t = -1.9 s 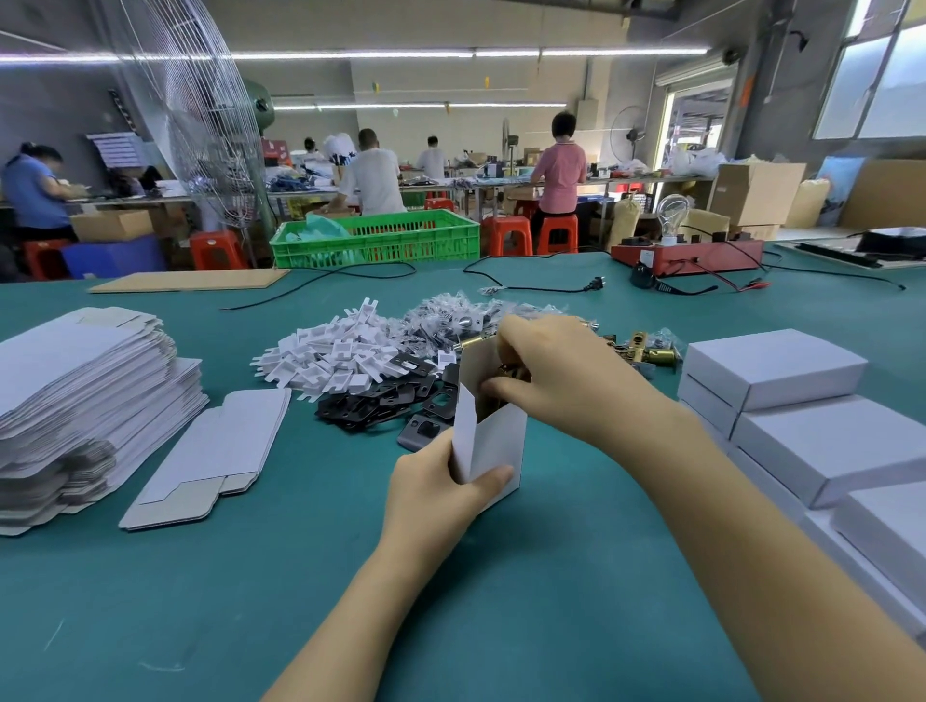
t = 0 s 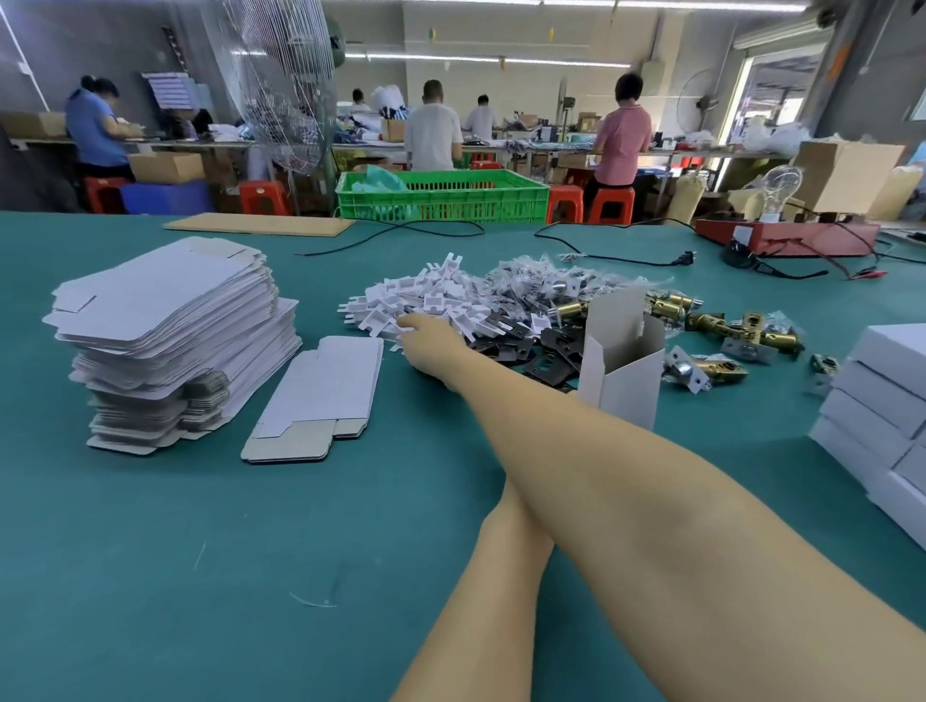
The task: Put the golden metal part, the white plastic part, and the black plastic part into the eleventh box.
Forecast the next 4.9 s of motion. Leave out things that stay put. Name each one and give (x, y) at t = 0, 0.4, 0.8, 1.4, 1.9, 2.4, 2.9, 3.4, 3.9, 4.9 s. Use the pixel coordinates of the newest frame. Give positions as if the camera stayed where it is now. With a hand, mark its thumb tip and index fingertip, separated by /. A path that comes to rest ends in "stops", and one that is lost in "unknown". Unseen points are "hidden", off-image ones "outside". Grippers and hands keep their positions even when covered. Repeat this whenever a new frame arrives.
white cardboard box: hidden hidden hidden (651, 412) (640, 408) (637, 412) (484, 339) (464, 347) (486, 343) (609, 390)
white plastic part: hidden (405, 332) (404, 272) (812, 230) (701, 359) hidden hidden hidden hidden hidden
black plastic plate: (585, 393) (585, 393) (585, 393) (585, 393) (585, 393) (585, 393) (585, 393) (561, 396) (629, 394) (753, 360)
right hand: (413, 339)/(401, 321) (413, 341)/(403, 335) (427, 290)/(414, 286) (835, 266)/(863, 219) (744, 329)/(718, 342) (674, 367)/(648, 373) (634, 325)/(621, 318) (536, 414)/(544, 402) (606, 385)/(603, 371) (704, 379)/(729, 368)

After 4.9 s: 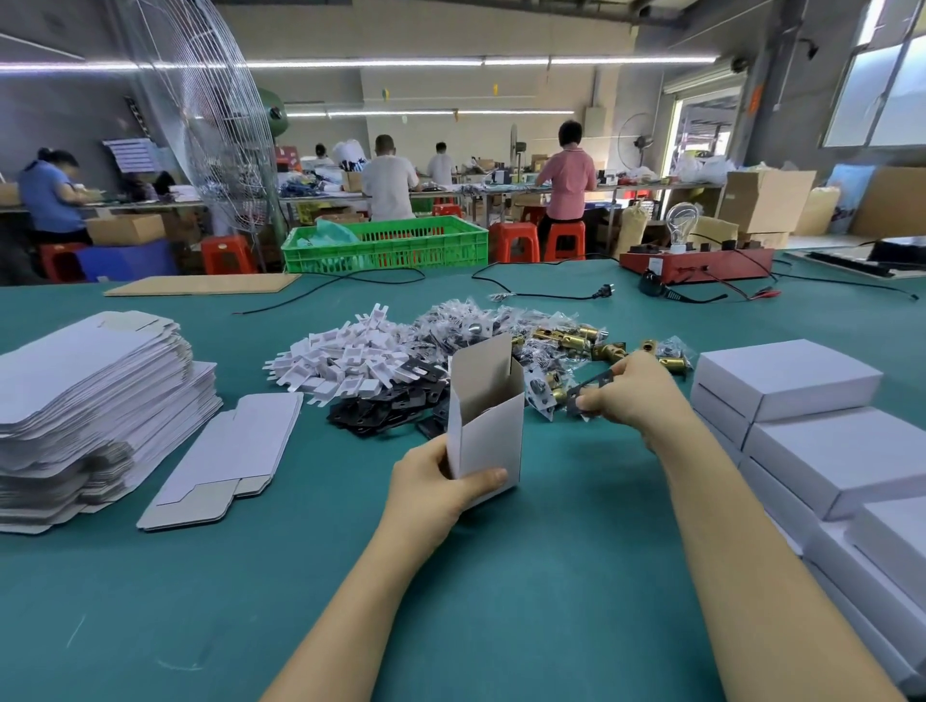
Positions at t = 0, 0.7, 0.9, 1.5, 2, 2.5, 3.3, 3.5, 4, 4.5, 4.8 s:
white cardboard box: (486, 430) (507, 453) (513, 458) (516, 462) (506, 450) (444, 423) (449, 420) (449, 421) (450, 417) (453, 423) (494, 429)
black plastic plate: (587, 395) (533, 347) (529, 381) (500, 422) hidden hidden hidden hidden hidden hidden hidden
small clear bag of screws: hidden hidden hidden hidden hidden hidden hidden (524, 356) (545, 340) (574, 364) (559, 346)
left hand: (506, 476)/(492, 447) (528, 490)/(522, 456) (534, 497)/(527, 459) (535, 496)/(529, 461) (529, 482)/(520, 445) (472, 438)/(454, 423) (477, 438)/(461, 421) (476, 437)/(460, 421) (476, 435)/(457, 417) (479, 440)/(461, 423) (523, 465)/(509, 431)
right hand: (580, 410)/(602, 399) (541, 338)/(524, 322) (538, 374)/(520, 361) (524, 393)/(491, 408) (551, 373)/(546, 375) (595, 372)/(587, 382) (526, 359)/(513, 354) (537, 361)/(520, 361) (537, 340)/(544, 328) (584, 362)/(589, 352) (564, 335)/(568, 319)

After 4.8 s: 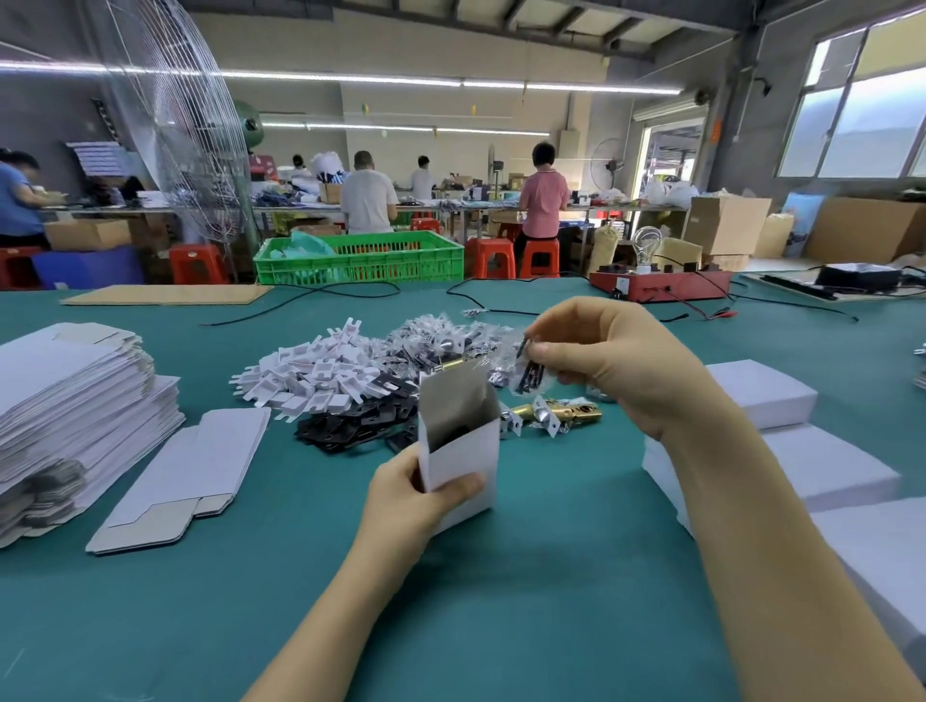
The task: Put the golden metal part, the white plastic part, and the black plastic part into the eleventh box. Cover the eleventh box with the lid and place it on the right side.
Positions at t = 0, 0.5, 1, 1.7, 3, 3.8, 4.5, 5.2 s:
white cardboard box: (460, 446) (487, 463) (471, 458) (474, 463) (472, 466) (471, 472) stops
small clear bag of screws: (521, 365) (500, 415) (466, 421) (458, 432) hidden hidden hidden hidden
left hand: (488, 481)/(475, 448) (508, 507)/(499, 459) (487, 485)/(481, 440) (492, 481)/(487, 440) (461, 420)/(487, 426) (437, 415)/(462, 401) (453, 415)/(462, 404) (445, 416)/(467, 409)
right hand: (526, 355)/(530, 340) (512, 387)/(497, 389) (496, 400)/(472, 399) (468, 426)/(466, 409) (501, 398)/(454, 411) (497, 406)/(480, 398) (499, 425)/(487, 413) (497, 409)/(485, 405)

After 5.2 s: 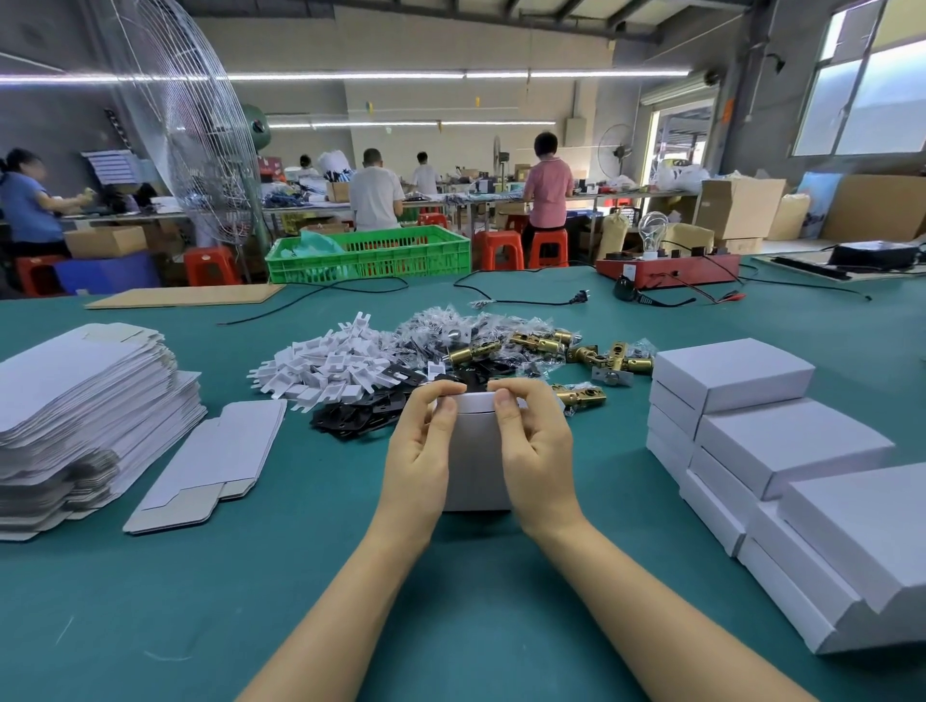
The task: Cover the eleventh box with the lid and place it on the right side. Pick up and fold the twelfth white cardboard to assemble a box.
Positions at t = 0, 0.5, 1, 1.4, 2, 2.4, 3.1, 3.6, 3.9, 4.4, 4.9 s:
white cardboard box: (476, 453) (473, 455) (472, 460) (473, 454) (469, 442) (623, 348) (788, 414) (771, 423) (730, 425) (799, 413) (799, 413)
left hand: (451, 399)/(471, 392) (450, 403)/(468, 400) (453, 408)/(465, 414) (464, 424)/(465, 400) (426, 396)/(426, 401) (453, 422)/(449, 399) (461, 422)/(442, 403) (469, 424)/(454, 412) (469, 426)/(455, 415) (478, 456)/(484, 464) (296, 449)/(279, 430)
right hand: (500, 391)/(488, 388) (494, 390)/(484, 389) (486, 415)/(488, 411) (482, 418)/(490, 405) (482, 388)/(457, 416) (597, 377)/(570, 279) (829, 459)/(718, 378) (719, 465)/(717, 385) (731, 434)/(740, 385) (533, 433)/(519, 434) (500, 454)/(492, 468)

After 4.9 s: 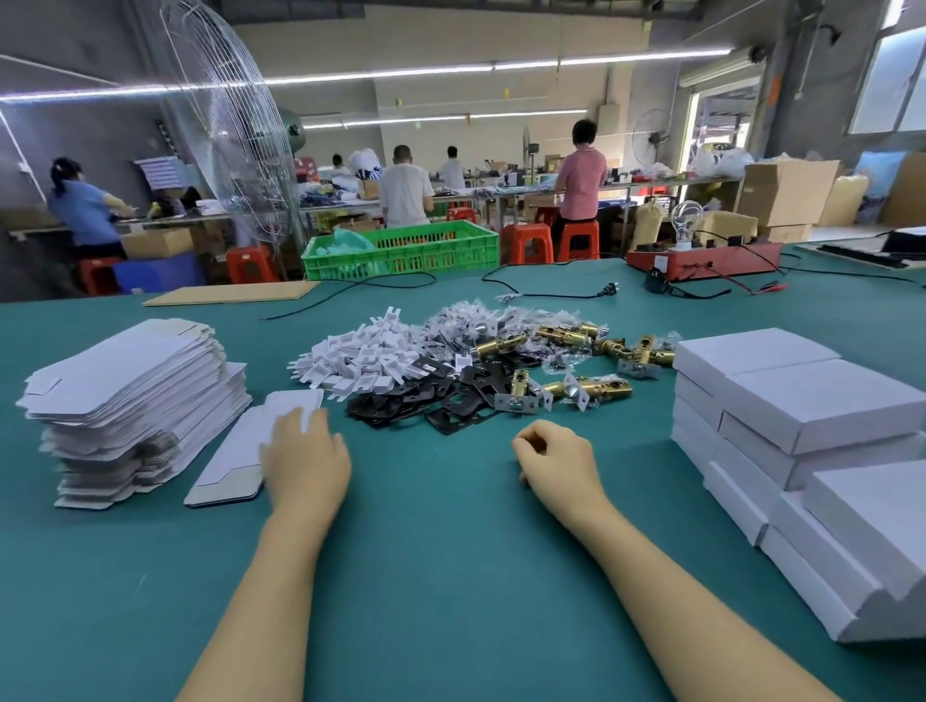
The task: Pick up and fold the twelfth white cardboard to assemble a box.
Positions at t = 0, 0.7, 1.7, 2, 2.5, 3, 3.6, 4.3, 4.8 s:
white cardboard box blank: (255, 446) (412, 395) (503, 394) (502, 397) (502, 397) (498, 394) (516, 406) (518, 401) (496, 409)
left hand: (333, 433)/(317, 416) (338, 397)/(359, 418) (455, 425)/(468, 408) (451, 416)/(460, 398) (521, 450)/(449, 376) (509, 474)/(454, 397) (506, 393)/(504, 379) (500, 392)/(508, 386) (433, 341)/(510, 340)
right hand: (523, 441)/(516, 455) (506, 417)/(507, 440) (541, 362)/(548, 337) (535, 360)/(539, 348) (529, 370)/(534, 354) (502, 379)/(501, 336) (514, 361)/(496, 335) (584, 322)/(534, 348) (551, 331)/(502, 369)

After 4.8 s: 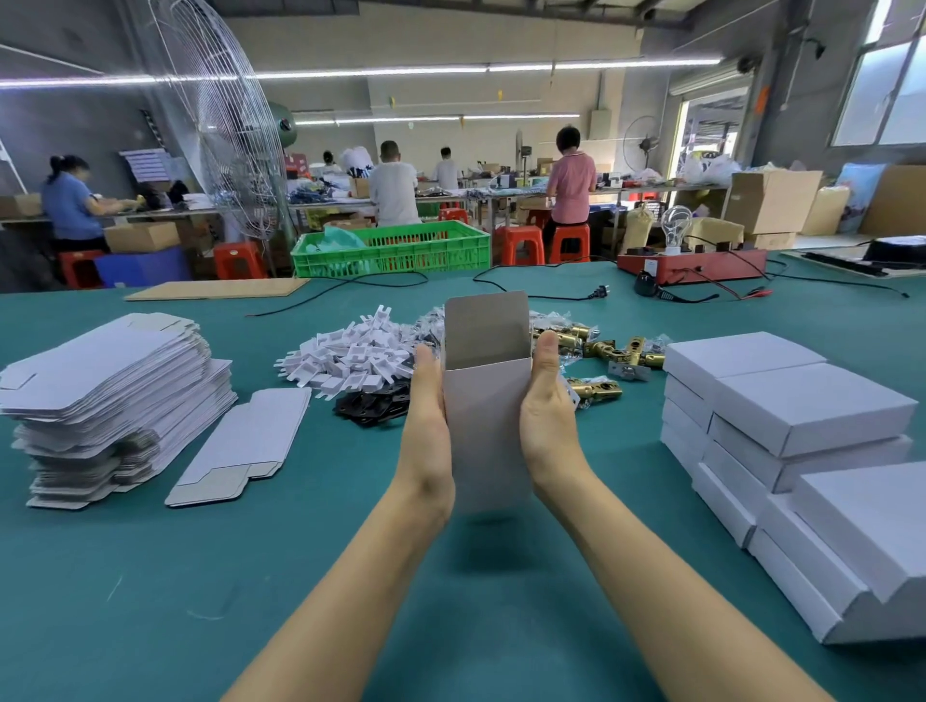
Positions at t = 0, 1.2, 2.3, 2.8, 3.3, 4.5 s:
white cardboard box blank: (488, 410) (485, 415) (486, 431) (481, 435) (486, 426) (491, 436)
left hand: (424, 340)/(503, 340) (463, 360)/(493, 332) (447, 361)/(474, 351) (454, 341)/(477, 341) (452, 338)/(471, 322) (463, 344)/(466, 364)
right hand: (544, 332)/(494, 369) (512, 329)/(461, 350) (517, 354)/(506, 355) (500, 340)/(501, 350) (499, 334)/(490, 327) (494, 331)/(495, 348)

